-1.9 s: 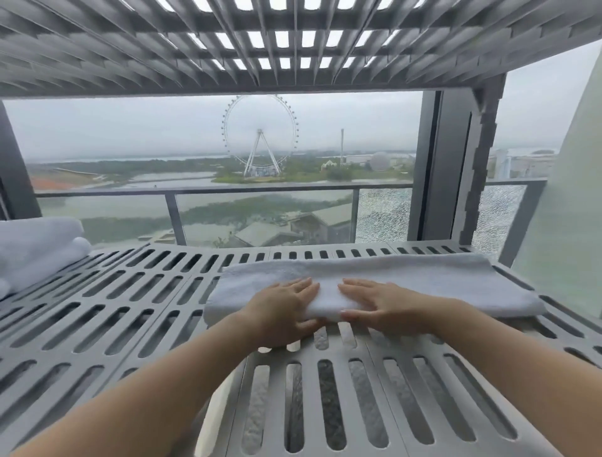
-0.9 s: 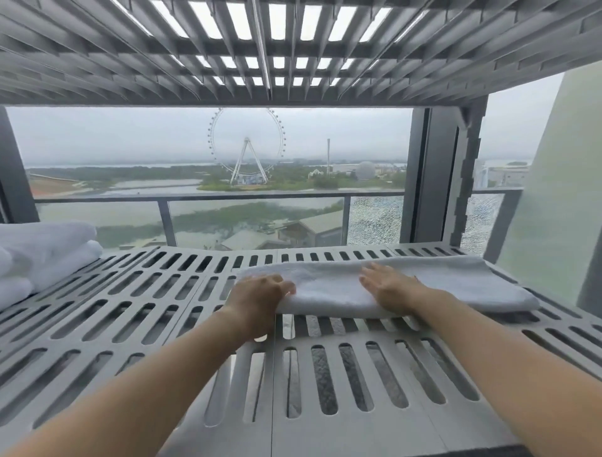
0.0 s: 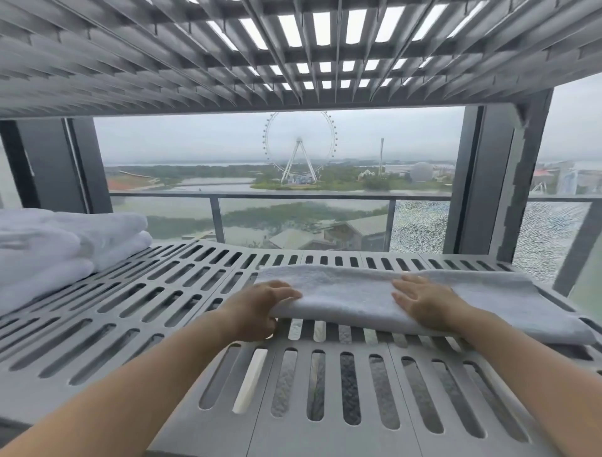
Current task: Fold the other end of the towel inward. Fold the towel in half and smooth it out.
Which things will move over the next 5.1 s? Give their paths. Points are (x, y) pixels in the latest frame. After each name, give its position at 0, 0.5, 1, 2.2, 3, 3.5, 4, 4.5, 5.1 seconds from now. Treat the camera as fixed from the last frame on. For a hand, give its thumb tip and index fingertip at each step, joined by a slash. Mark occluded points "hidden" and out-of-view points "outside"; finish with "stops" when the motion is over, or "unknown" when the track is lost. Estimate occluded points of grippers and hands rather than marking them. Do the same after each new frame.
white towel: (414, 300) (398, 301) (398, 300) (452, 295) (448, 293) (454, 293) (461, 290) (467, 293) (421, 288)
left hand: (271, 316)/(302, 293) (252, 310)/(278, 289) (254, 290)/(269, 267) (448, 282)/(431, 266) (406, 297)/(432, 273) (408, 296)/(431, 276) (409, 300)/(426, 268) (410, 300)/(435, 271) (375, 303)/(401, 270)
right hand: (392, 291)/(389, 275) (304, 316)/(312, 286) (310, 324)/(313, 288) (493, 285)/(463, 269) (485, 274)/(479, 273) (447, 314)/(434, 278) (507, 282)/(470, 273) (526, 282)/(500, 275) (471, 291)/(449, 279)

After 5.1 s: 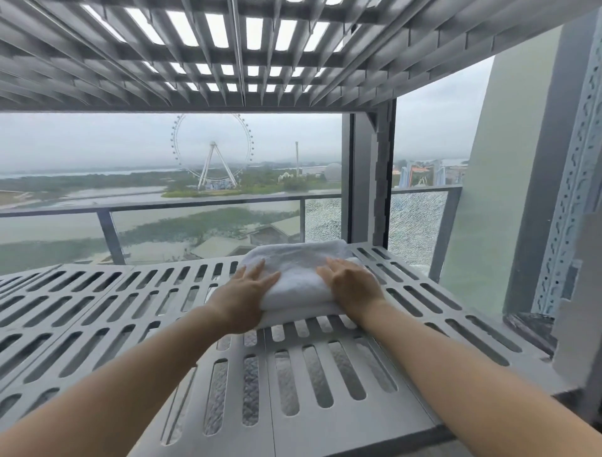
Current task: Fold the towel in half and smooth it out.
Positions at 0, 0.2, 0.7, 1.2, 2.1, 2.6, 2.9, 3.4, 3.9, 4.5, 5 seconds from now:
white towel: (299, 281) (294, 282) (304, 284) (304, 290) (285, 281) (285, 279) (283, 276) (287, 280) (285, 280) (277, 282) (285, 275)
left hand: (258, 303)/(281, 266) (281, 299)/(283, 269) (309, 252)/(308, 251) (329, 249)/(317, 240) (303, 250)/(291, 246) (301, 244)/(298, 236) (303, 232)/(301, 232) (313, 240)/(309, 244) (312, 244)/(300, 230) (280, 251)/(266, 251) (281, 259)/(282, 250)
right hand: (339, 276)/(323, 269) (329, 296)/(310, 270) (347, 243)/(333, 236) (328, 247)/(319, 238) (318, 255)/(315, 254) (317, 251)/(316, 250) (312, 242)/(311, 235) (314, 245)/(315, 239) (305, 235)/(307, 241) (302, 245)/(292, 241) (297, 243)/(288, 240)

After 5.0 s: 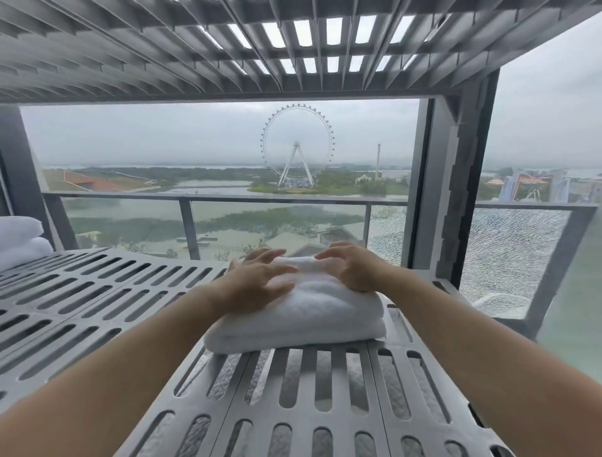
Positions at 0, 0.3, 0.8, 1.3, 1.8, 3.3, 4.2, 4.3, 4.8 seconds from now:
white towel: (299, 302) (300, 302) (291, 305) (287, 305) (292, 314) (289, 306) (294, 313) (294, 313) (254, 317)
left hand: (295, 282)/(302, 269) (307, 321)/(304, 296) (293, 316)/(295, 302) (274, 277)/(282, 261) (291, 292)/(291, 268) (267, 274)/(275, 275) (268, 269)/(252, 290) (267, 269)/(252, 289) (233, 272)/(219, 274)
right hand: (322, 263)/(314, 257) (321, 287)/(323, 283) (301, 316)/(306, 283) (286, 277)/(287, 266) (289, 287)/(299, 264) (305, 264)/(304, 255) (305, 256)/(319, 283) (304, 258)/(319, 282) (251, 278)/(261, 274)

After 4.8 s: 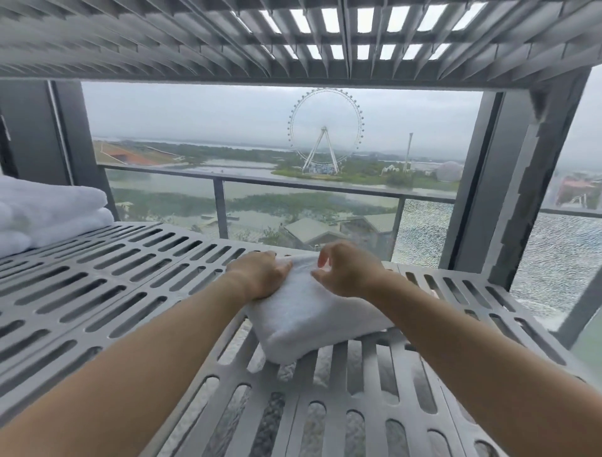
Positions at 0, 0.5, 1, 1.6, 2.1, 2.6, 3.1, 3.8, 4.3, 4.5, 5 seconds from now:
white towel: (309, 303) (245, 313) (241, 312) (273, 303) (278, 296) (275, 294) (284, 298) (289, 298) (287, 292) (284, 288) (122, 285)
left hand: (290, 258)/(272, 258) (198, 290)/(192, 287) (173, 304)/(181, 278) (235, 306)/(264, 270) (230, 278)/(263, 267) (216, 267)/(257, 255) (253, 286)/(277, 273) (284, 273)/(288, 258) (246, 327)/(278, 279) (257, 313)/(272, 281) (63, 325)/(94, 271)
right hand: (311, 267)/(318, 263) (212, 366)/(223, 315) (207, 330)/(240, 307) (302, 319)/(288, 287) (321, 315)/(307, 284) (334, 321)/(313, 285) (307, 275)/(313, 284) (309, 269)/(302, 266) (297, 341)/(306, 306) (298, 338)/(300, 295) (156, 304)/(147, 261)

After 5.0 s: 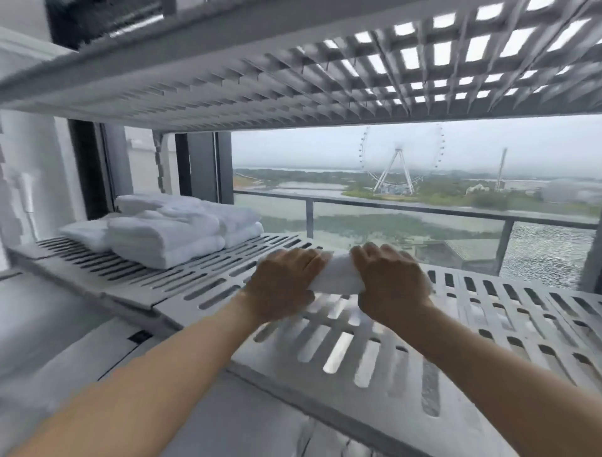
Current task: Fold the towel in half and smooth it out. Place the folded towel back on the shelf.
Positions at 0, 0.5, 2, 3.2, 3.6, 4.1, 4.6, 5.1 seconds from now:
white towel: (339, 271) (115, 257) (52, 184) (89, 213) (92, 218) (107, 221) (105, 221) (93, 217)
left hand: (303, 294)/(319, 261) (46, 285)/(75, 241) (18, 180)/(39, 173) (73, 219)/(83, 207) (85, 223)/(104, 209) (104, 214)/(122, 207) (104, 212)/(120, 208) (81, 229)/(104, 210)
right hand: (362, 286)/(354, 256) (160, 275)/(142, 245) (78, 196)/(65, 176) (92, 224)/(90, 208) (85, 226)/(93, 208) (99, 210)/(114, 206) (113, 210)/(122, 207) (119, 219)/(124, 217)

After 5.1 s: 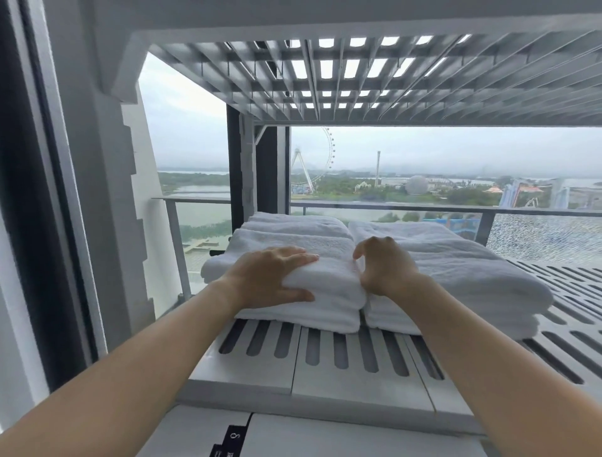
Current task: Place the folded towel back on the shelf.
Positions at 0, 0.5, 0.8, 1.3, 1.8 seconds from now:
left hand: (313, 295)/(317, 253) (294, 306)/(302, 258) (260, 313)/(287, 264) (237, 281)/(279, 249) (247, 305)/(284, 253)
right hand: (374, 267)/(359, 261) (356, 271)/(336, 252) (327, 307)/(329, 258) (340, 294)/(332, 262) (328, 320)/(310, 254)

